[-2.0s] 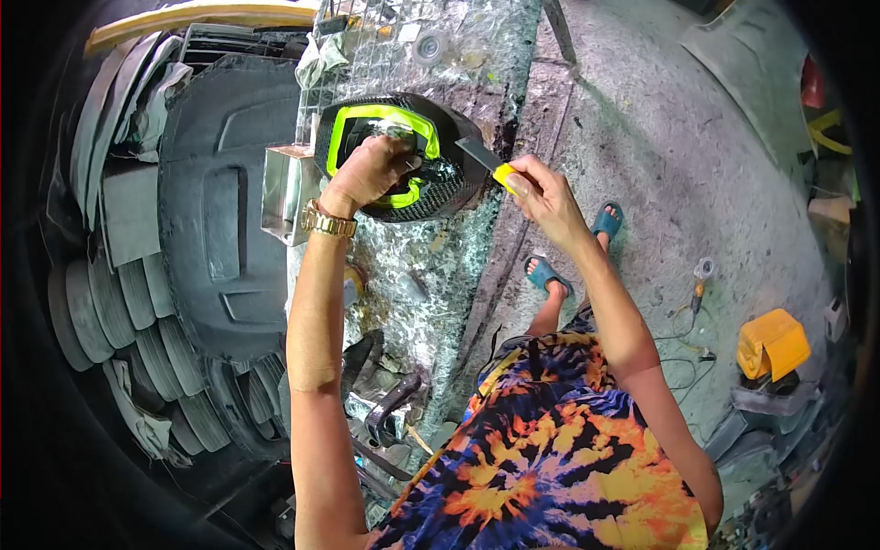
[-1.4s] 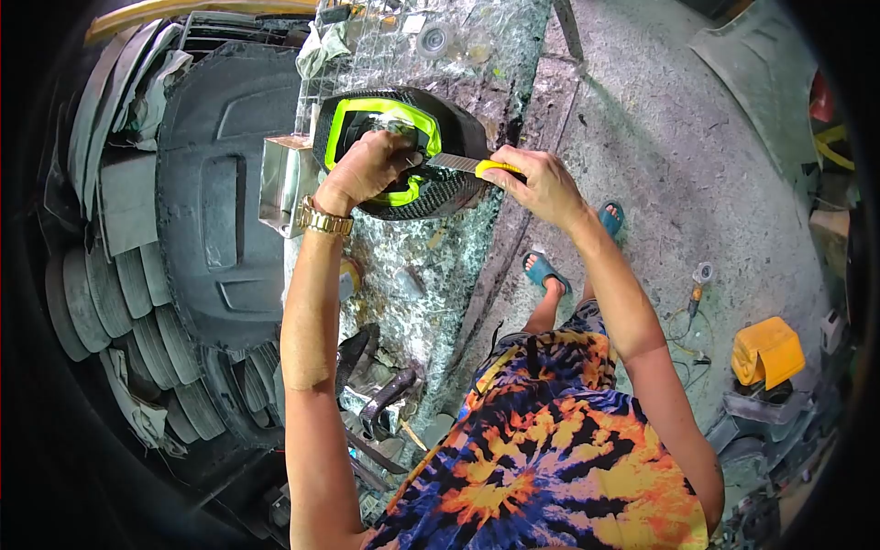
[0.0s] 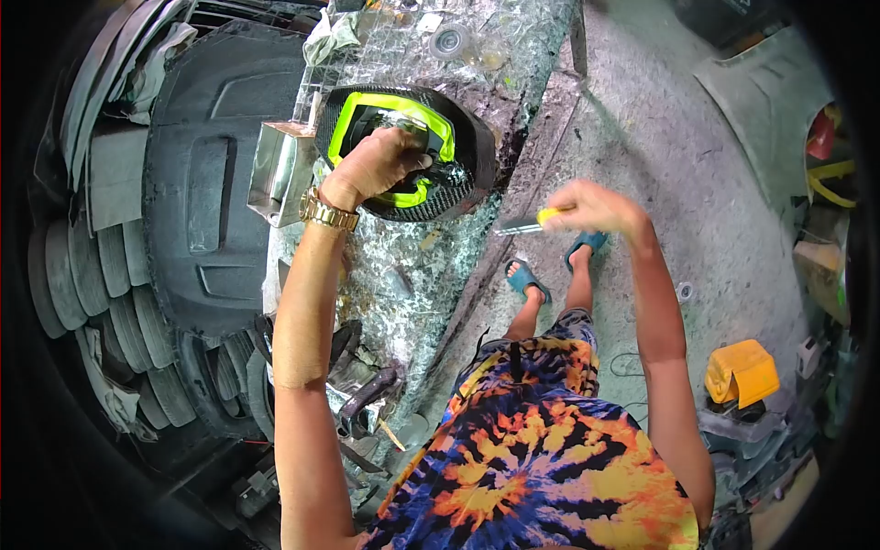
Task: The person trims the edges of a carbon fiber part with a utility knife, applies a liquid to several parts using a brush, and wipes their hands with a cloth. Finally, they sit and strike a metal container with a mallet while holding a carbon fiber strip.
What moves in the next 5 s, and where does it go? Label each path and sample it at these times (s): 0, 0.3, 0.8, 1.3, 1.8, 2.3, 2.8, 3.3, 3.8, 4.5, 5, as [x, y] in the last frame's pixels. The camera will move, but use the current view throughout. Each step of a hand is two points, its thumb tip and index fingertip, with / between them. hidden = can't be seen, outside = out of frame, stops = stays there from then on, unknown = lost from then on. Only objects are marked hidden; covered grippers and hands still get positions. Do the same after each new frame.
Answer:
yellow utility knife: [550, 217] [569, 266] [596, 186] [553, 245] [498, 243] [492, 240] [481, 254] [510, 218] [527, 204] [520, 175] [513, 166]
right hand: [549, 226]/[557, 226] [556, 263]/[556, 268] [586, 182]/[574, 169] [544, 231]/[539, 218] [474, 203]/[488, 208] [465, 203]/[482, 203] [461, 206]/[482, 207] [491, 205]/[505, 197] [483, 214]/[478, 200] [475, 197]/[473, 188] [470, 189]/[472, 180]

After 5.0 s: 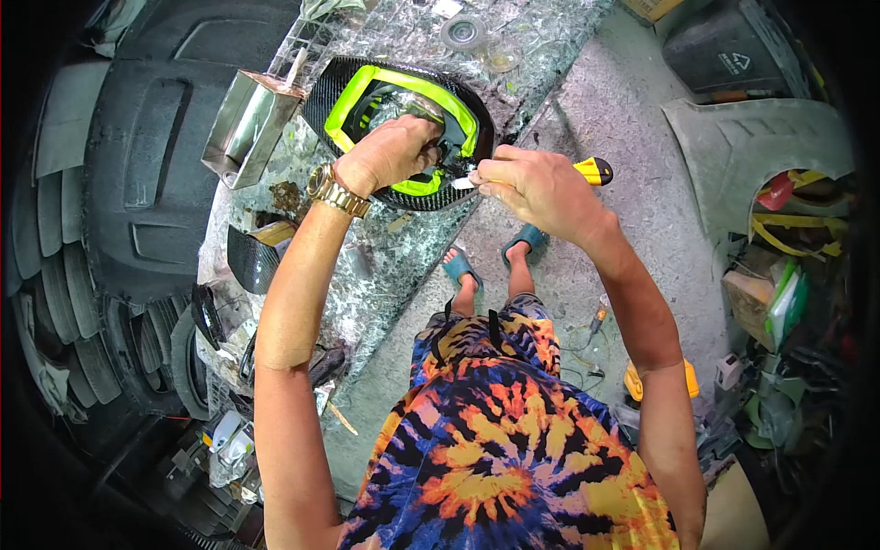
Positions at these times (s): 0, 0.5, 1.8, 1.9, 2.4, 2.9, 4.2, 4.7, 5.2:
yellow utility knife: [536, 177] [533, 164] [535, 162] [535, 163] [539, 174] [538, 190] [471, 248] stops
left hand: [433, 155]/[434, 141] [434, 155]/[431, 142] [432, 155]/[430, 144] [432, 157]/[428, 145] [431, 154]/[429, 143] [432, 154]/[429, 145] [439, 149]/[426, 143] [443, 147]/[428, 141] [456, 171]/[472, 156]
right hand: [492, 188]/[493, 180] [491, 181]/[491, 175] [498, 179]/[489, 172] [497, 178]/[489, 170] [497, 186]/[491, 177] [495, 190]/[492, 178] [471, 189]/[472, 200] [470, 188]/[462, 205] [467, 192]/[479, 199]

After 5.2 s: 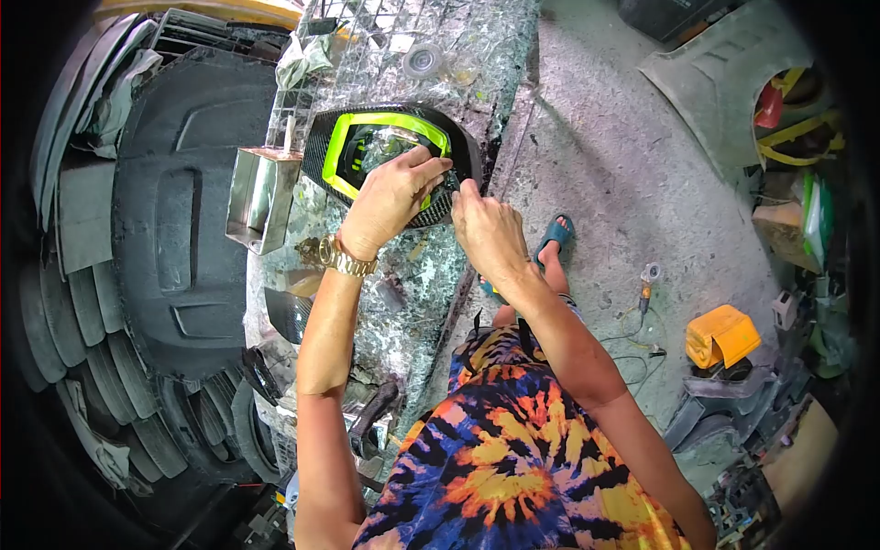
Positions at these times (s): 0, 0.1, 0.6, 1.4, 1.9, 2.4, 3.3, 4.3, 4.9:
yellow utility knife: [478, 247] [485, 251] [491, 255] [478, 251] [473, 258] [482, 259] [513, 220] [535, 214] [454, 143]
left hand: [439, 182]/[449, 164] [440, 181]/[449, 166] [439, 175]/[430, 175] [438, 173]/[431, 172] [437, 174]/[429, 172] [433, 180]/[430, 177] [432, 177]/[429, 176] [412, 160]/[410, 160] [393, 163]/[391, 144]
right hand: [456, 197]/[471, 201] [458, 197]/[471, 200] [469, 195]/[477, 205] [460, 192]/[467, 203] [456, 192]/[461, 209] [459, 196]/[466, 208] [464, 193]/[469, 211] [495, 172]/[503, 195] [439, 148]/[443, 139]

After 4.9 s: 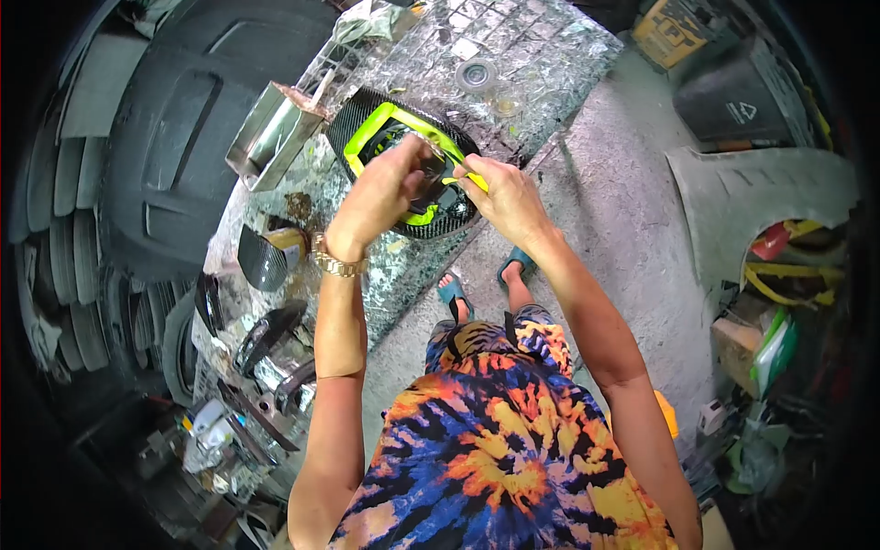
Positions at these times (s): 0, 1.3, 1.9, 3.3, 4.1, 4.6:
yellow utility knife: [477, 180] [472, 171] [474, 173] [518, 194] [526, 196] [519, 190]
left hand: [417, 176]/[423, 159] [383, 294]/[388, 298] [436, 202]/[429, 191] [453, 195]/[449, 186] [449, 199]/[446, 190] [456, 188]/[449, 190]
right hand: [463, 179]/[469, 171] [459, 180]/[457, 169] [457, 185]/[462, 172] [489, 186]/[487, 174] [490, 174]/[491, 168] [489, 173]/[496, 170]

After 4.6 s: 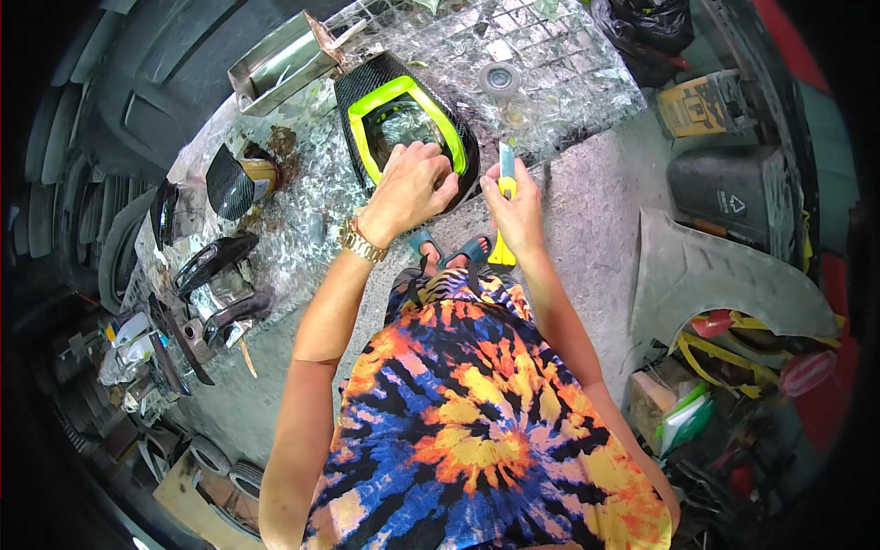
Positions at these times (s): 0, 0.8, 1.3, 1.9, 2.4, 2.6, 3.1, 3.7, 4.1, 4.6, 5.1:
yellow utility knife: [506, 203] [551, 228] [551, 275] [558, 249] [522, 216] [498, 222] [461, 270] [448, 278] [445, 279] stops
carbon fiber part with neon green tape: [407, 132] [406, 134] [401, 135] [401, 135] [401, 135] [401, 135] [408, 144] [415, 137] [419, 142] stops
left hand: [451, 182]/[443, 181] [440, 161]/[427, 162] [366, 326]/[366, 329] [387, 366]/[387, 368] [324, 241]/[330, 211] [392, 169]/[396, 157] [418, 205]/[420, 186] [441, 179]/[434, 168] [434, 176]/[431, 164] [433, 178]/[430, 175] [428, 179]/[431, 176]
right hand: [485, 179]/[493, 178] [536, 195]/[543, 191] [535, 249]/[538, 248] [529, 232]/[539, 240] [499, 203]/[505, 220] [464, 201]/[470, 223] [436, 216]/[429, 240] [437, 218]/[424, 237] [439, 217]/[426, 234] [439, 220]/[427, 237] [433, 218]/[418, 233]

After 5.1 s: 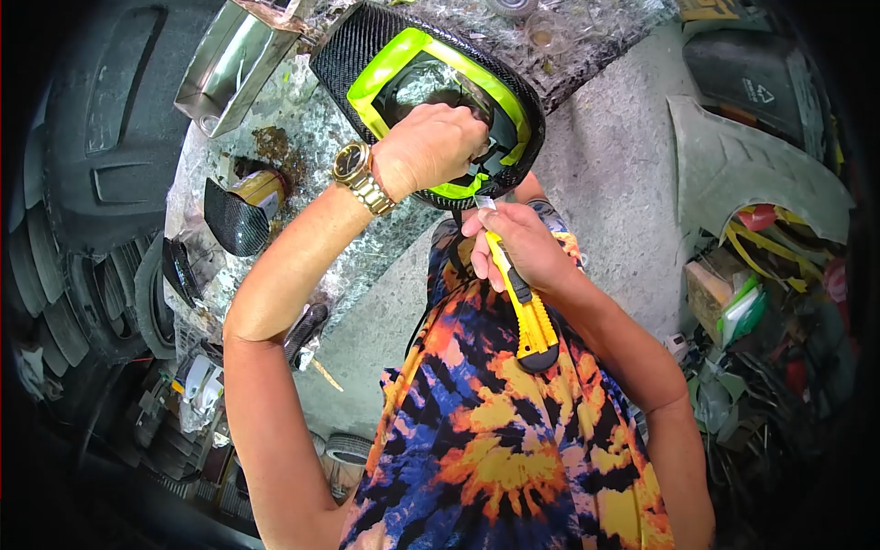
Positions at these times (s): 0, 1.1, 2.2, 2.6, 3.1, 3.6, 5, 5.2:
yellow utility knife: [517, 286] [491, 290] [500, 283] [461, 290] [431, 276] [635, 274] [654, 117] [642, 114]
carbon fiber part with neon green tape: [433, 107] [427, 108] [427, 108] [428, 107] [426, 103] [420, 97] [417, 86] [417, 86]
left hand: [459, 154]/[461, 150] [450, 154]/[452, 152] [447, 150]/[453, 150] [450, 148]/[452, 147] [448, 149]/[453, 145] [464, 152]/[452, 140] [564, 291]/[550, 285] [538, 274]/[522, 271]
right hand: [483, 210]/[470, 230] [461, 211]/[446, 235] [457, 211]/[445, 232] [445, 208]/[428, 225] [439, 201]/[422, 207] [676, 202]/[655, 207] [631, 124]/[638, 123] [628, 125]/[627, 116]

